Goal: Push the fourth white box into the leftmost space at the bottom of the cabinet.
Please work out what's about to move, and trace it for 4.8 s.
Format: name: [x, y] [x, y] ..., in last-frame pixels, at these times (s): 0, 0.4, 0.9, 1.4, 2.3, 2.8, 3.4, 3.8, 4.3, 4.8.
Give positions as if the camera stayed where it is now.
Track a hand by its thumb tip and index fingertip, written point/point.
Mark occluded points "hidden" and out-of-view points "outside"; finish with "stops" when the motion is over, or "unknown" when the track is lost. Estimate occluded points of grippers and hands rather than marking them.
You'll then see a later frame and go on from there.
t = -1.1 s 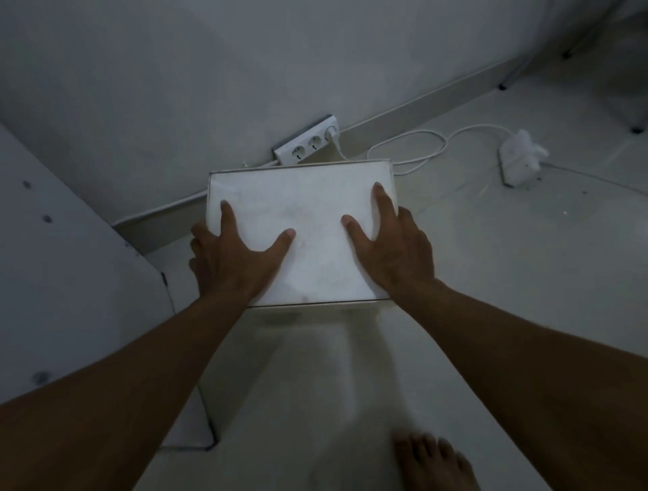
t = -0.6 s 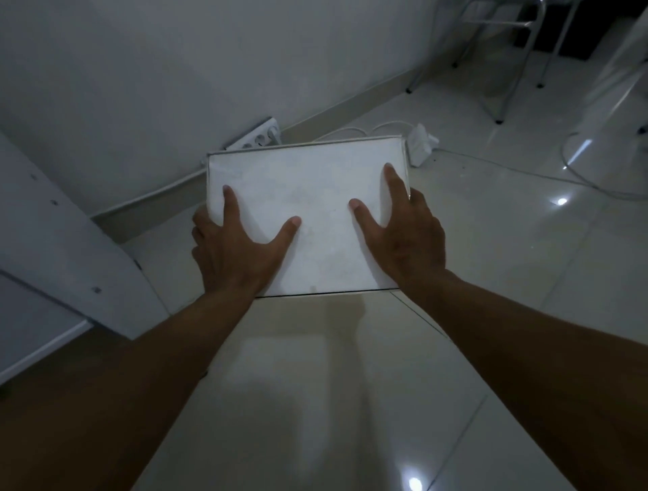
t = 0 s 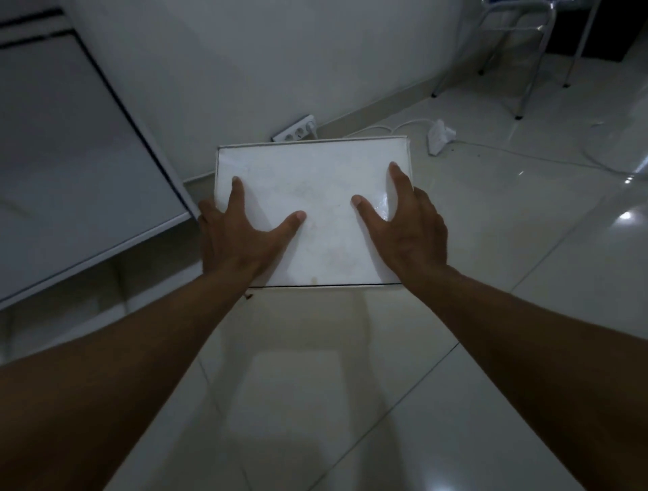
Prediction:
white rectangular box: [317, 213] [161, 266] outside outside outside outside outside outside outside outside
left hand: [300, 211]/[232, 176] [121, 276]/[10, 235] outside outside outside outside outside outside outside outside
right hand: [361, 197]/[398, 163] [219, 230]/[266, 179] outside outside outside outside outside outside outside outside

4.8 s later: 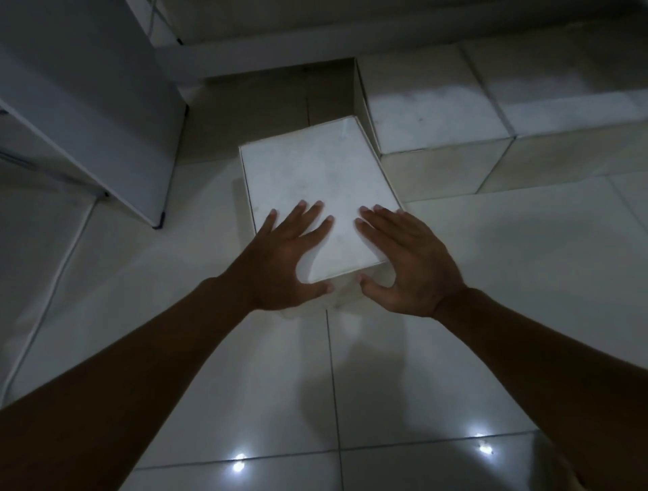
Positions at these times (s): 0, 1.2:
white rectangular box: [318, 198] [317, 121]
left hand: [333, 285]/[330, 213] [336, 184]/[316, 136]
right hand: [359, 274]/[365, 218] [353, 186]/[393, 134]

